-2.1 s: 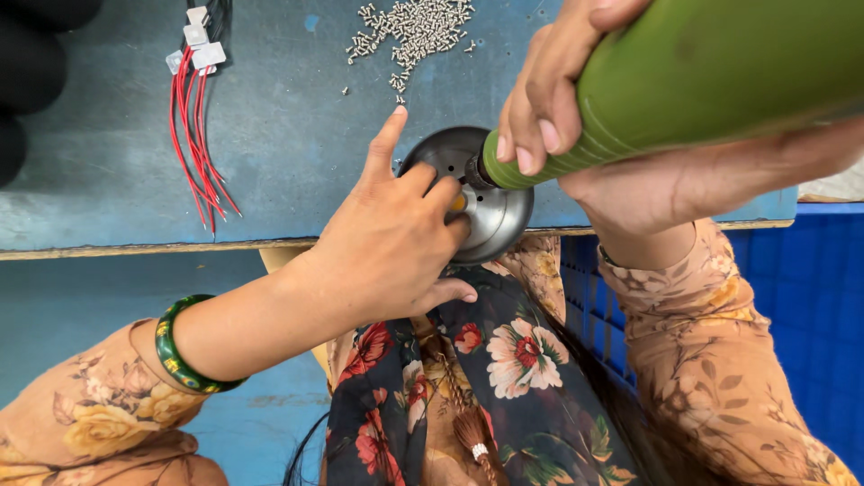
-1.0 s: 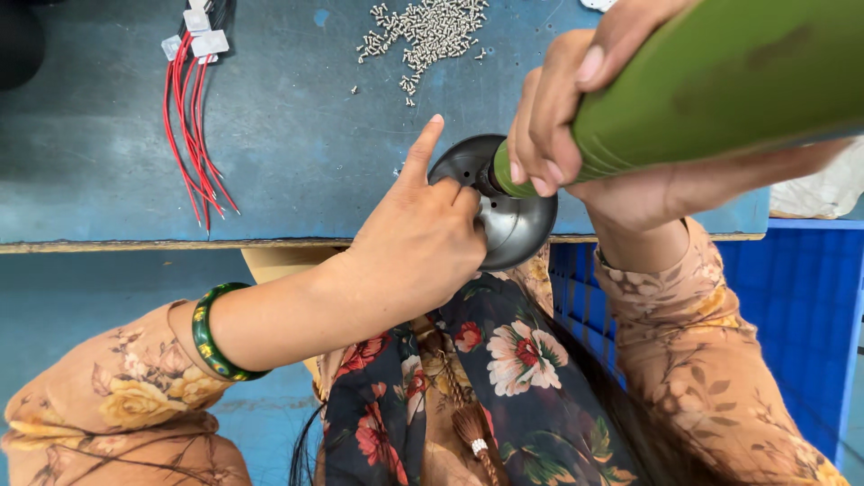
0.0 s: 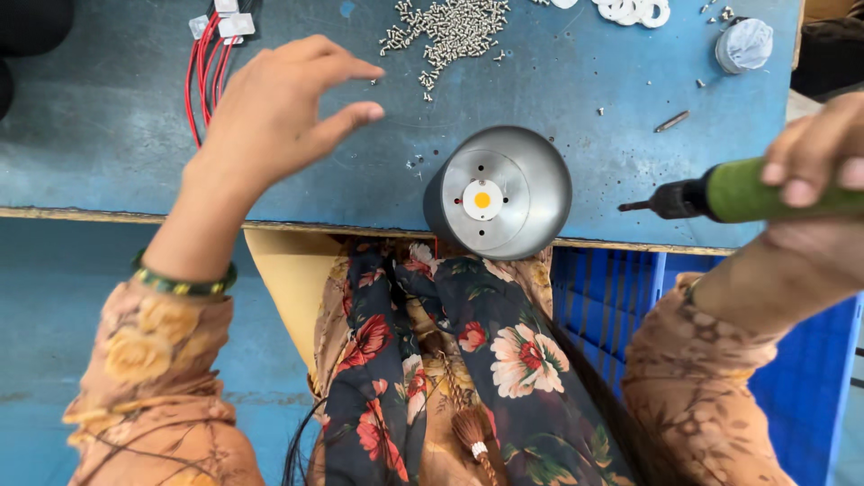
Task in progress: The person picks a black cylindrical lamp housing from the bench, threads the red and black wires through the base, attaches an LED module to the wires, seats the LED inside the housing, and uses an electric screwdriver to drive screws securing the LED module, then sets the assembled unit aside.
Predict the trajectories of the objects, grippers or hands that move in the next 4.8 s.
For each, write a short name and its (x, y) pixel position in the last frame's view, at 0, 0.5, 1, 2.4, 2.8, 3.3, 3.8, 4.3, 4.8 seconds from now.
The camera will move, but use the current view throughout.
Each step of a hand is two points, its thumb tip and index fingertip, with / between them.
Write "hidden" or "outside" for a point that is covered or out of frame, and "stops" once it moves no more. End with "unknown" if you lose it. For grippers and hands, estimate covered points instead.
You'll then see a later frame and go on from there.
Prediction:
black cylindrical lamp housing: (497, 193) (497, 193) (497, 193) (497, 193) (497, 193) (507, 194) (518, 202) (527, 205) (531, 211)
green electric screwdriver: (763, 192) (764, 232) (796, 252) (769, 113) (756, 132) (777, 235) (744, 252) (718, 230) (726, 255)
small silver screw: (374, 82) (412, 98) (451, 114) (486, 137) (490, 156) (505, 219) (494, 222) (480, 216) hidden
left hand: (381, 115)/(378, 73) (376, 73)/(365, 64) (438, 115)/(450, 101) (467, 144)/(476, 136) (474, 172)/(470, 109) (456, 250)/(479, 200) (458, 268)/(486, 213) (519, 290)/(522, 124) (530, 286)/(534, 131)
right hand: outside/(842, 158) outside/(790, 197) outside outside outside outside (684, 303)/(803, 213) (802, 205)/(722, 229) (754, 251)/(708, 261)

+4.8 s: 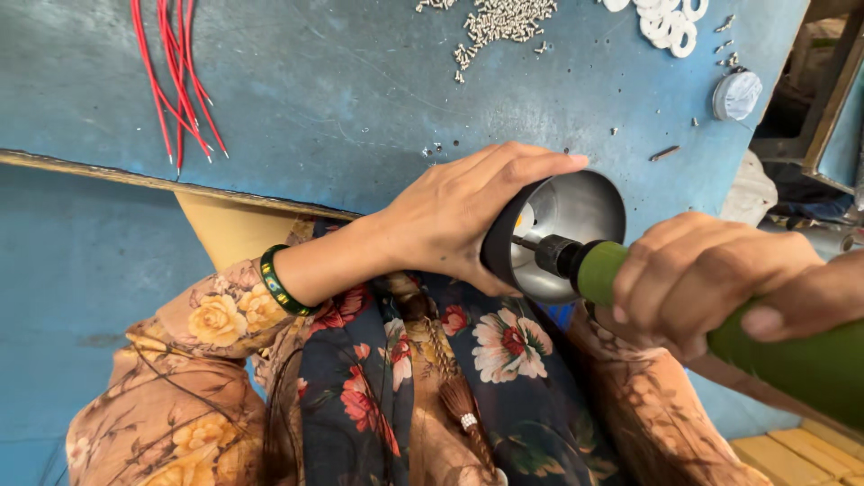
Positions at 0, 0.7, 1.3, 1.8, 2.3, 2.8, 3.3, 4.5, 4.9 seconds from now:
black cylindrical lamp housing: (553, 235) (544, 217) (547, 222) (544, 233) (509, 187) outside outside outside outside
green electric screwdriver: (709, 308) (722, 219) (725, 211) (729, 254) (804, 211) outside outside hidden hidden
left hand: (521, 292)/(579, 160) (511, 282)/(565, 139) (509, 287)/(570, 144) (506, 287)/(569, 156) (472, 248)/(480, 124) outside outside (276, 276)/(276, 284) (260, 324)/(261, 317)
right hand: (764, 334)/(722, 331) outside/(829, 203) outside/(794, 170) outside/(776, 207) outside (663, 202)/(719, 200) (568, 170)/(624, 157) (426, 119)/(426, 100) (154, 175)/(131, 162)

